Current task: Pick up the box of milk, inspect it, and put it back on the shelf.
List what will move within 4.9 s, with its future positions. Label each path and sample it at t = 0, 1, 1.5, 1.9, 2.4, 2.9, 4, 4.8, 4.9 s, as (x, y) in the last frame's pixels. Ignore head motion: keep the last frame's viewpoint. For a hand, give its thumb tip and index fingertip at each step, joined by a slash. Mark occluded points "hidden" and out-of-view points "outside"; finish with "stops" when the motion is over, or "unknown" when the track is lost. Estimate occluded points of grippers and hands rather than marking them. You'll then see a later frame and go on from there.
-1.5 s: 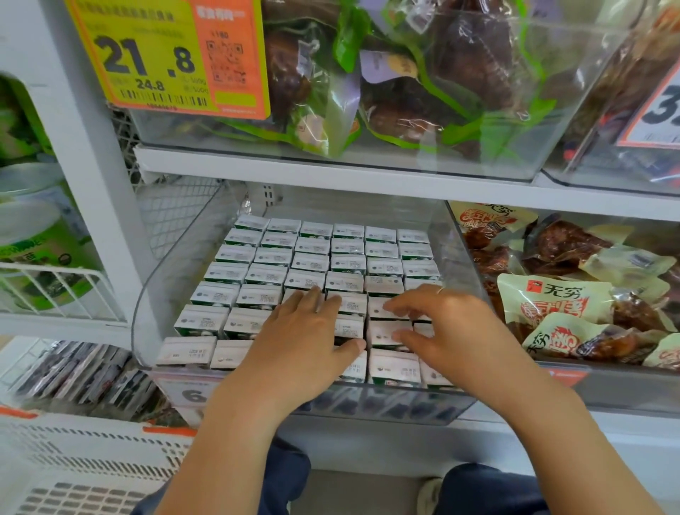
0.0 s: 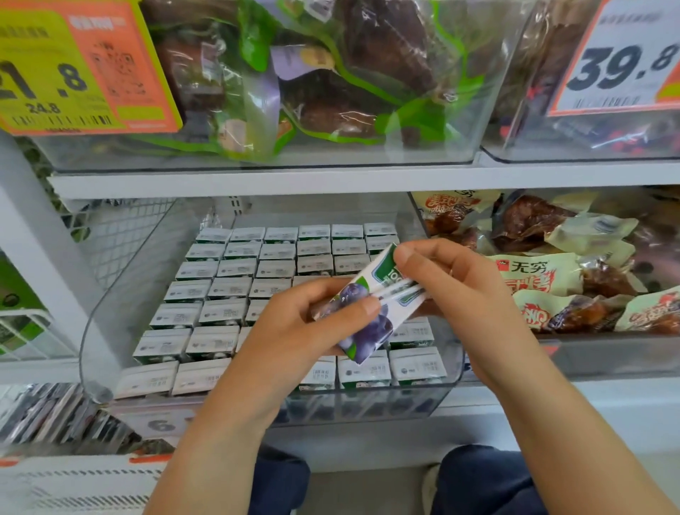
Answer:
small white carton with grape print: (370, 305) (360, 280) (373, 285) (357, 291) (342, 280) (373, 287) (358, 311) (390, 284) (379, 271)
left hand: (377, 305)/(387, 292) (371, 289)/(358, 255) (360, 278)/(367, 263) (368, 283)/(348, 262) (322, 272)/(325, 247) (341, 313)/(336, 225) (356, 328)/(369, 292) (383, 342)/(376, 267) (376, 309)/(362, 252)
right hand: (395, 254)/(387, 261) (390, 271)/(383, 235) (374, 281)/(386, 247) (345, 306)/(350, 255) (345, 323)/(353, 271) (396, 317)/(390, 256) (334, 356)/(352, 255) (430, 244)/(392, 266) (438, 251)/(398, 274)

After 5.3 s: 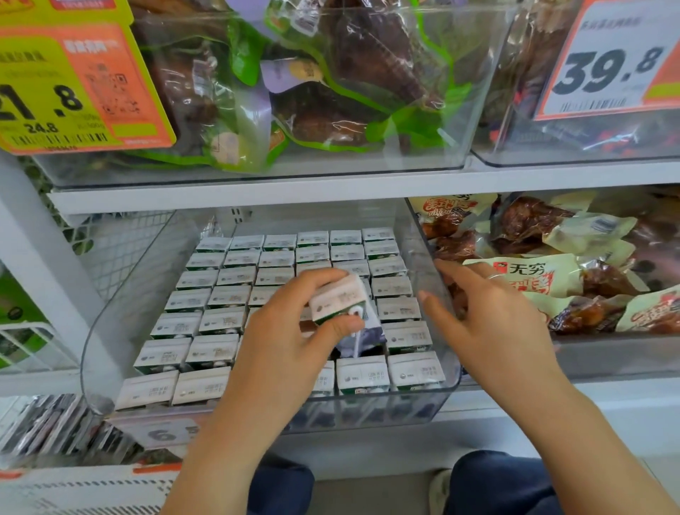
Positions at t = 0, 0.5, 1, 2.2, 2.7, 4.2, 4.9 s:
small white carton with grape print: (348, 314) (365, 344) (352, 342) stops
small white carton with grape print: hidden (361, 312) (357, 312) (357, 299) (368, 292) (366, 276) (372, 273)
left hand: (359, 318)/(357, 278) (375, 342)/(379, 313) (354, 321)/(355, 298) (327, 253)/(351, 263) (344, 273)/(350, 245) (330, 254)/(350, 279) (327, 253)/(348, 274)
right hand: (418, 291)/(429, 255) (418, 296)/(428, 256) (416, 300)/(430, 251) (361, 300)/(359, 270) (377, 302)/(383, 260) (403, 283)/(389, 259) (370, 314)/(396, 253)

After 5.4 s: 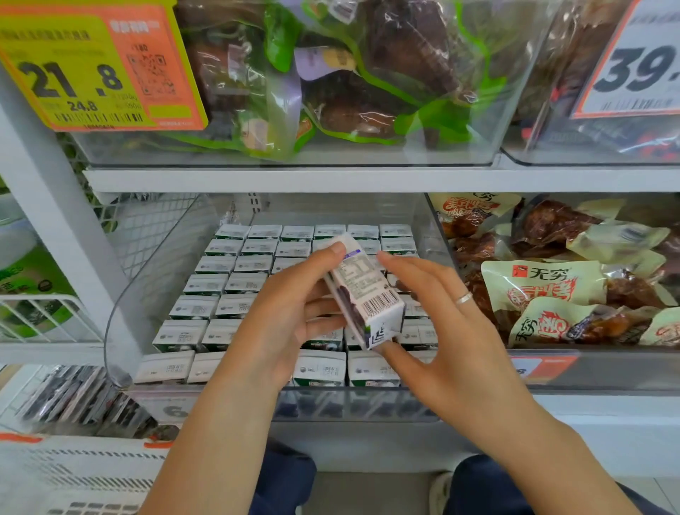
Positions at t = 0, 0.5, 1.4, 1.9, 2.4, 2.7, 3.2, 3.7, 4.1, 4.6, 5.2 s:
small white carton with grape print: (361, 291) (384, 287) (406, 305) (430, 285) (351, 278) (369, 291) (377, 308) (371, 311) stops
small white carton with grape print: hidden hidden (369, 281) (369, 281) (369, 281) (369, 281) (369, 281) (371, 283) (368, 259) (377, 274) (384, 267)
left hand: (349, 253)/(368, 264) (348, 326)/(373, 239) (373, 292)/(394, 294) (410, 327)/(409, 257) (358, 289)/(350, 243) (377, 307)/(377, 261) (371, 297)/(375, 280) (372, 287)/(365, 264) (358, 240)/(349, 231) (339, 250)/(354, 254) (341, 255)/(361, 224)
right hand: (379, 343)/(369, 262) (374, 345)/(402, 280) (366, 333)/(403, 268) (448, 256)/(442, 261) (438, 291)/(453, 268) (435, 297)/(450, 267) (436, 300)/(448, 268) (441, 289)/(446, 263) (450, 280)/(452, 254) (375, 306)/(393, 259) (432, 279)/(392, 276)

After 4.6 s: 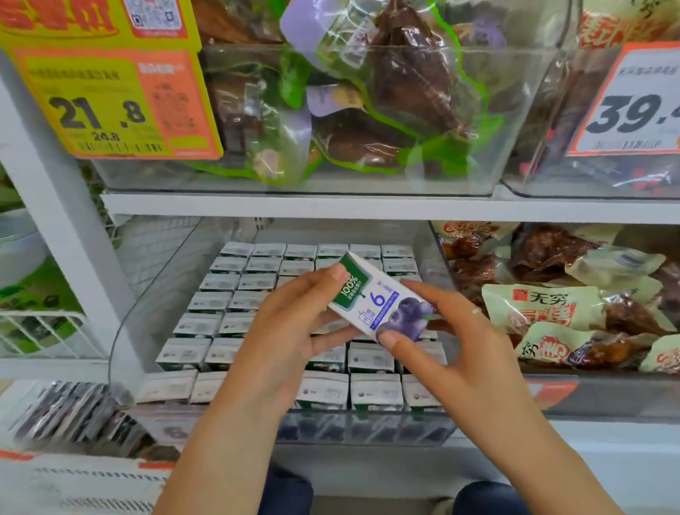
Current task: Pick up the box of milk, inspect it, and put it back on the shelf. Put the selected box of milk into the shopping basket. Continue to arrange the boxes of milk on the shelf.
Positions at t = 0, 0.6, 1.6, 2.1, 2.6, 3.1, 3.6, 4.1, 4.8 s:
small white carton with grape print: (380, 299) (388, 295) (83, 479) outside outside outside hidden hidden hidden
small white carton with grape print: (371, 284) (371, 284) (371, 284) (371, 284) (371, 284) (371, 284) (371, 284) (371, 284) (384, 317)
left hand: (343, 275)/(357, 278) (345, 280)/(365, 250) (136, 478)/(155, 405) outside outside outside/(97, 508) (353, 317)/(364, 317) (373, 299)/(370, 267) (363, 302)/(360, 280)
right hand: (378, 330)/(395, 284) (434, 306)/(395, 300) (197, 432)/(194, 346) outside outside outside (420, 333)/(406, 331) (433, 289)/(435, 261) (396, 325)/(408, 282)

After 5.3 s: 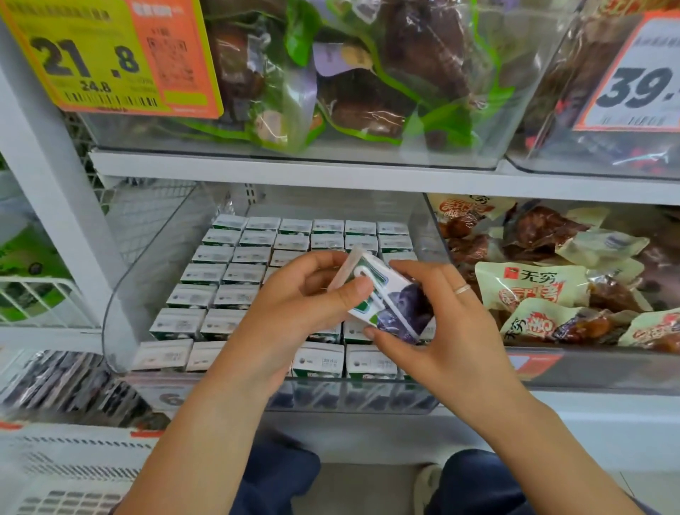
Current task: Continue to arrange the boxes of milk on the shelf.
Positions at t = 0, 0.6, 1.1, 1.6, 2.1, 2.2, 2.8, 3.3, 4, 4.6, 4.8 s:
small white carton with grape print: (382, 296) (393, 294) (401, 295) (386, 286) (373, 283) (378, 282) (388, 273) (404, 279) (389, 280) (394, 275) (397, 277)
left hand: (374, 287)/(363, 262) (377, 295)/(371, 259) (399, 329)/(392, 244) (408, 326)/(385, 246) (363, 254)/(376, 265) (365, 254)/(382, 266) (372, 281)/(369, 229) (360, 264)/(379, 250) (379, 274)/(390, 262) (386, 288)/(396, 253) (398, 295)/(398, 255)
right hand: (369, 330)/(388, 263) (388, 320)/(393, 258) (389, 331)/(414, 274) (386, 319)/(399, 262) (396, 314)/(407, 268) (397, 310)/(410, 264) (420, 314)/(426, 257) (420, 300)/(433, 253) (425, 284)/(432, 240) (408, 309)/(421, 247) (419, 308)/(424, 240)

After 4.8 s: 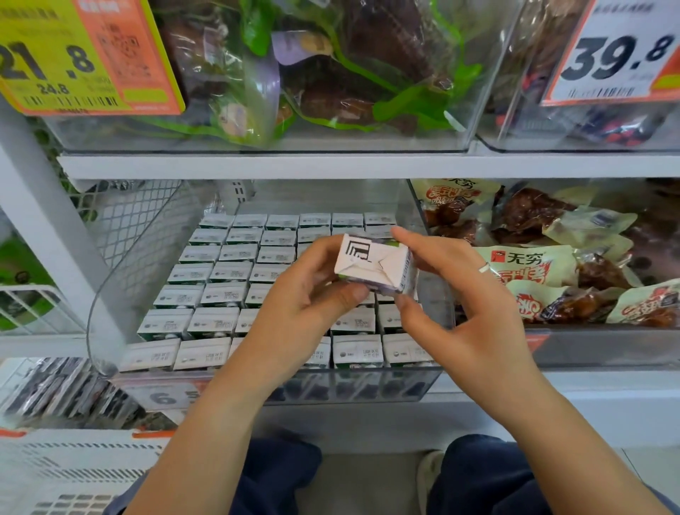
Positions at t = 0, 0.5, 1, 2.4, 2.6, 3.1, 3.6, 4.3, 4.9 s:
small white carton with grape print: (375, 265) (386, 274) (340, 262) (346, 257) (346, 257) hidden hidden hidden hidden
small white carton with grape print: hidden hidden hidden (349, 235) (349, 235) (350, 244) (334, 284) (349, 282) (353, 264)
left hand: (375, 283)/(373, 244) (376, 294)/(388, 260) (320, 249)/(321, 241) (345, 240)/(340, 223) (346, 240)/(340, 223) (334, 211)/(329, 200) (311, 244)/(312, 236) (344, 289)/(343, 258) (358, 293)/(347, 251)
right hand: (397, 295)/(397, 226) (373, 298)/(391, 234) (380, 282)/(401, 221) (422, 252)/(427, 223) (421, 252)/(426, 224) (425, 238)/(428, 204) (339, 280)/(335, 247) (360, 288)/(363, 258) (361, 286)/(364, 239)

